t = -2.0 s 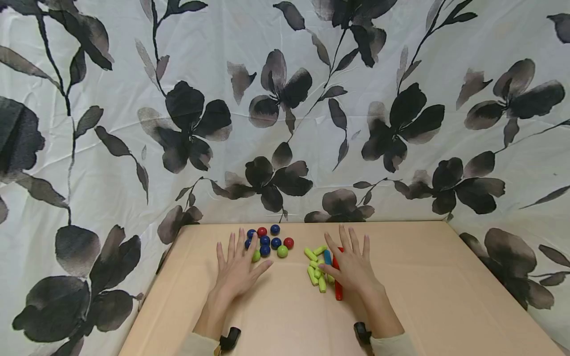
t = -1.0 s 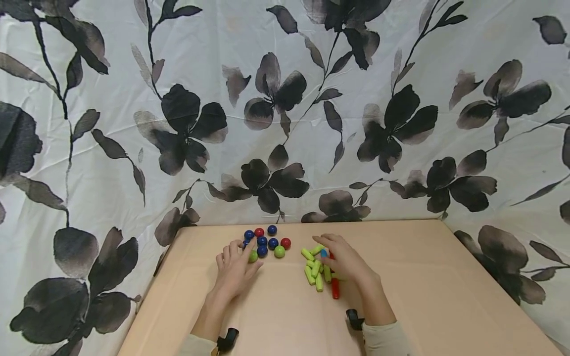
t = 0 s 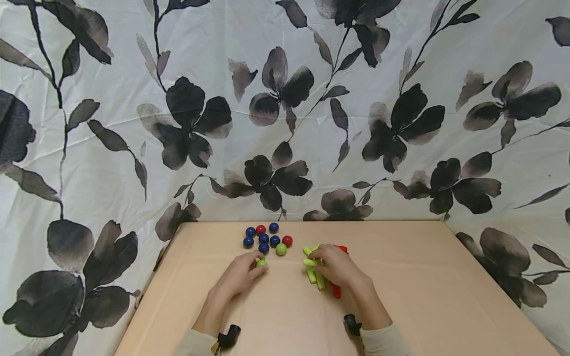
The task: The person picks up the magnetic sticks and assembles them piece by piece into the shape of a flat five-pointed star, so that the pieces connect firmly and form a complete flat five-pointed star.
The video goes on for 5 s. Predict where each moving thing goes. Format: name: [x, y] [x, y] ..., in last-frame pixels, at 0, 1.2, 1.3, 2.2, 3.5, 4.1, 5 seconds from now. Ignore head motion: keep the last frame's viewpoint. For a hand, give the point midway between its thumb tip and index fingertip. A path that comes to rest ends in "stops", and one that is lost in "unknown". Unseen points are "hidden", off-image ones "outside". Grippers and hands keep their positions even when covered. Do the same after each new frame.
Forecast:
green magnetic ball: [262, 263] [270, 273] [270, 271] [273, 273] [266, 270] [263, 271] [258, 270]
lime green magnetic stick: [311, 263] [282, 271] [281, 268] [260, 274] [257, 272] hidden hidden
lime green magnetic stick: [312, 275] hidden hidden [309, 268] [279, 271] [276, 271] [272, 271]
left hand: [264, 265] [278, 275] [278, 274] [270, 274] [271, 274] [269, 273] [265, 275]
right hand: [309, 268] [282, 272] [285, 268] [302, 275] [280, 274] [275, 274] [277, 255]

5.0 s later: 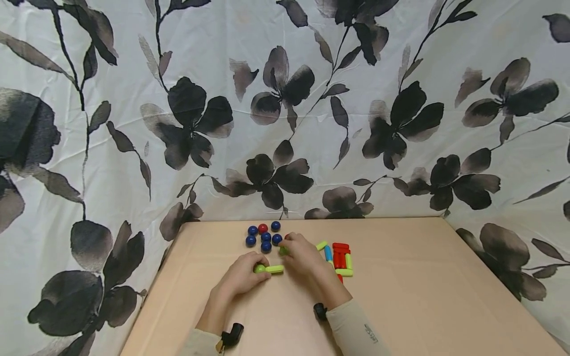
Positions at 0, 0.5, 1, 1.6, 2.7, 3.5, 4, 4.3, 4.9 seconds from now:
green magnetic ball: [283, 250] [293, 264] [297, 268] [289, 269] [286, 271] [277, 269] stops
lime green magnetic stick: [274, 269] [275, 269] [274, 269] [275, 270] [272, 271] [263, 269] stops
lime green magnetic stick: [311, 250] [311, 250] [311, 250] [311, 250] [311, 250] [311, 250] [311, 253] [309, 256] [309, 262]
right hand: [279, 254] [287, 266] [290, 272] [284, 272] [280, 273] [301, 250] [303, 255] [303, 259] [305, 266]

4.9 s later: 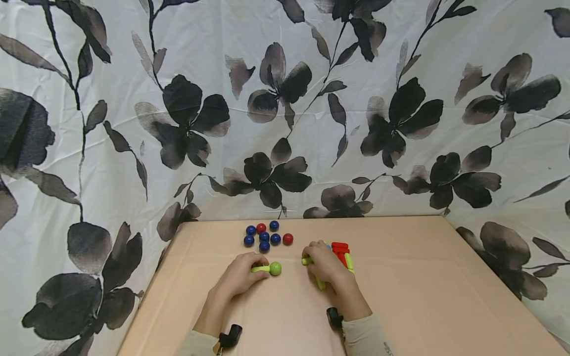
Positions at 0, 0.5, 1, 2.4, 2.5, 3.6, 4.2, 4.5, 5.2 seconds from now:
green magnetic ball: [275, 268] [275, 269] [275, 268] [258, 268] stops
lime green magnetic stick: [307, 261] [296, 262] [286, 268] [272, 268] stops
red magnetic ball: [287, 238] [287, 238] [287, 238] [287, 238] [287, 239] [293, 262] [288, 268] stops
right hand: [304, 265] [289, 264] [282, 271] [282, 243] [282, 238] [286, 267] [283, 272] stops

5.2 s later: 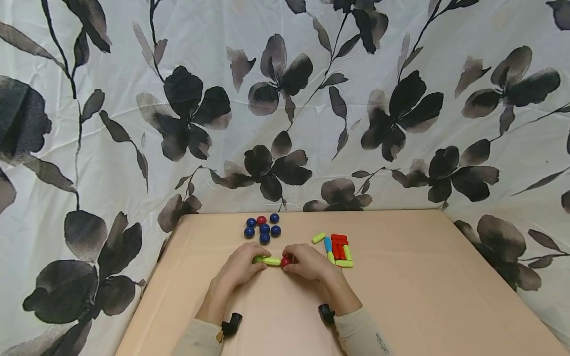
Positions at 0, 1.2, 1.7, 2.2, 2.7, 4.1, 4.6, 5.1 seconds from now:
green magnetic ball: hidden [218, 270] hidden hidden hidden hidden [210, 284] [205, 285]
green magnetic ball: [258, 260] hidden hidden hidden hidden hidden [236, 263] [230, 263]
lime green magnetic stick: hidden [209, 286] hidden hidden hidden hidden [206, 303] [201, 304]
red magnetic ball: [286, 261] [277, 260] [275, 256] [275, 256] [275, 255] [275, 256] [270, 258] [266, 256]
lime green magnetic stick: [318, 237] [318, 237] [316, 240] [316, 240] [315, 247] [287, 257] [280, 259] [276, 256]
right hand: [280, 264] [276, 265] [305, 241] [311, 242] [311, 250] [283, 260] [278, 261] [281, 242]

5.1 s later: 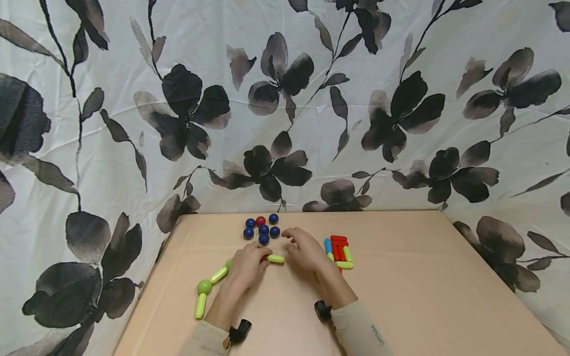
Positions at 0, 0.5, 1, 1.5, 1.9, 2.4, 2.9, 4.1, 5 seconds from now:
dark blue magnetic ball: [274, 231] [275, 233] [278, 238] [294, 257] [294, 262] [289, 261] [289, 262] [280, 260] [280, 260]
right hand: [281, 243] [272, 235] [274, 243] [286, 260] [287, 267] [283, 265] [283, 266] [302, 253] [306, 276]

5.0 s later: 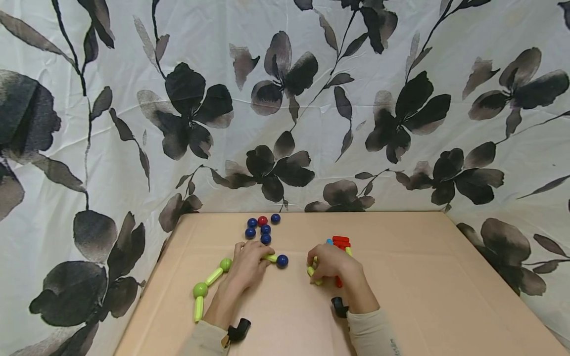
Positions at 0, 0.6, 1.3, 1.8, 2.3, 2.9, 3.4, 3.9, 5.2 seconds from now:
green magnetic ball: [200, 290] [200, 290] [200, 290] [200, 290] [200, 290] [200, 290] [200, 290] [200, 290] [218, 282]
green magnetic ball: [226, 264] [226, 264] [226, 264] [226, 264] [226, 264] [226, 264] [226, 264] [226, 264] [243, 257]
lime green magnetic stick: [199, 309] [199, 309] [199, 309] [199, 309] [199, 309] [199, 309] [199, 309] [199, 309] [218, 298]
lime green magnetic stick: [214, 277] [214, 277] [214, 277] [214, 277] [214, 277] [214, 277] [214, 277] [214, 277] [231, 269]
lime green magnetic stick: hidden hidden [232, 259] [231, 259] [231, 259] [231, 259] [231, 259] [231, 259] [253, 252]
lime green magnetic stick: [271, 258] [272, 258] [269, 257] [268, 257] [267, 257] [268, 258] [269, 258] [268, 258] [280, 250]
dark blue magnetic ball: [282, 261] [282, 261] [278, 260] [277, 261] [277, 261] [277, 261] [277, 261] [277, 261] [293, 254]
lime green magnetic stick: [313, 271] [293, 266] [290, 269] [289, 270] [289, 270] [289, 270] [289, 270] [289, 269] [304, 264]
dark blue magnetic ball: [265, 238] [265, 238] [265, 238] [265, 238] [266, 240] [285, 244] [306, 270] [303, 278] [313, 275]
left hand: [271, 260] [271, 260] [272, 259] [271, 259] [271, 260] [270, 260] [271, 259] [271, 259] [229, 278]
right hand: [308, 277] [290, 270] [284, 261] [270, 238] [264, 240] [278, 250] [300, 278] [295, 286] [303, 280]

